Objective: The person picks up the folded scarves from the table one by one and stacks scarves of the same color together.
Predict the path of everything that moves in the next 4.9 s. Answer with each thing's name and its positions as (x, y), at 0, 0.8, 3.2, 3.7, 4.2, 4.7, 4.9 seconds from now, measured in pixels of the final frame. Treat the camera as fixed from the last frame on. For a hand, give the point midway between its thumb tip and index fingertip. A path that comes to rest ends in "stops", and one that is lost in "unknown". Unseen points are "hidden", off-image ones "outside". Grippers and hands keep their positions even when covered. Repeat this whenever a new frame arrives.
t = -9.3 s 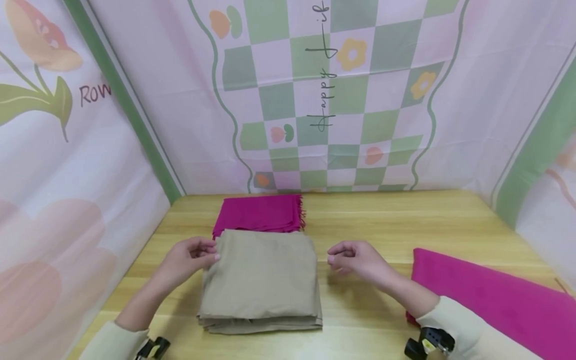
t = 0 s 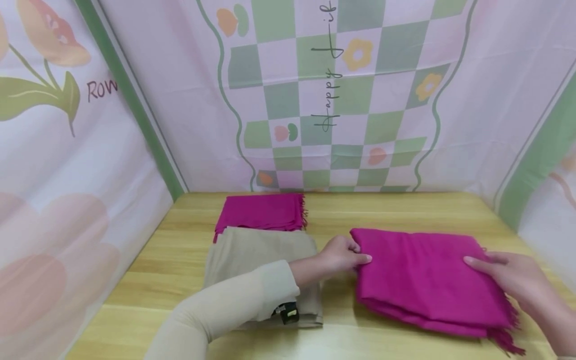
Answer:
folded magenta fringed scarf: (428, 280) (414, 283) (412, 282) (413, 281) (421, 281) stops
left hand: (376, 261) (367, 267) (363, 272) (365, 271) (361, 258) (340, 236) (323, 227)
right hand: (491, 253) (473, 256) unknown

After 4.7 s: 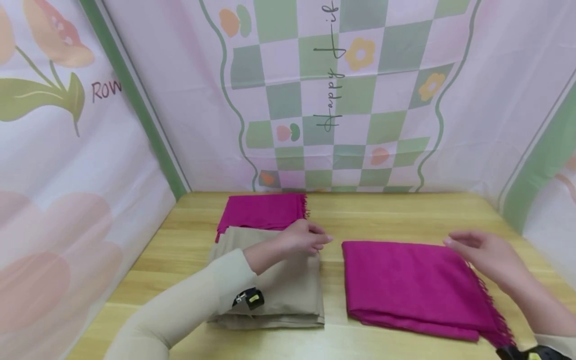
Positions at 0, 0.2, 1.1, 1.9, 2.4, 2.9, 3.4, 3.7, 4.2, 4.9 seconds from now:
left hand: (341, 237) (325, 228) (240, 202) (228, 218) (234, 219) (237, 223) (238, 223) stops
right hand: (461, 237) (444, 232) (352, 213) (316, 219) (312, 219) (308, 219) (307, 220) stops

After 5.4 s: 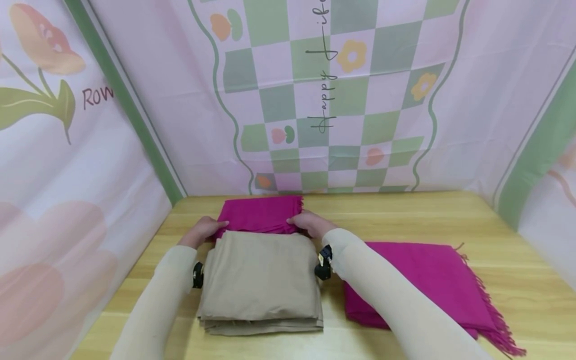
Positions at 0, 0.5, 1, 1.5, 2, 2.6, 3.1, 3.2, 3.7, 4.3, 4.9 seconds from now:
folded magenta fringed scarf: (259, 217) (259, 216) (257, 215) (255, 212) (254, 207) (267, 204) (287, 206) (291, 206) (318, 210) (363, 218) (398, 233)
left hand: (238, 227) (236, 223) (236, 214) (235, 204) (234, 198) (246, 193) (262, 193) (266, 193) (290, 196) (327, 205) (360, 221)
right hand: (300, 221) (300, 219) (297, 212) (295, 203) (297, 197) (311, 191) (332, 193) (337, 194) (366, 199) (411, 204) (449, 223)

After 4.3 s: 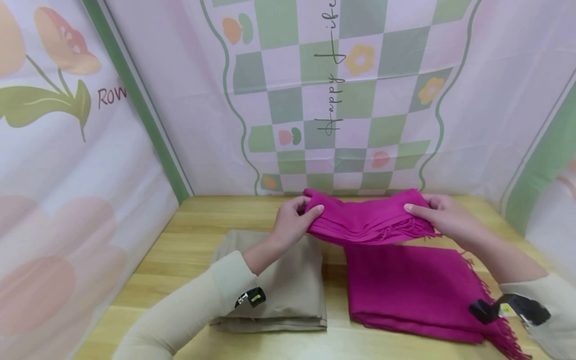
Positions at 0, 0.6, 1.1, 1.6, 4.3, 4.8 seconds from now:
folded magenta fringed scarf: (368, 220) (403, 235) (417, 247) (423, 259) (414, 275) (414, 275)
left hand: (333, 206) (365, 222) (381, 233) (386, 246) (371, 279) (370, 276)
right hand: (417, 207) (455, 226) (473, 239) (477, 253) unknown

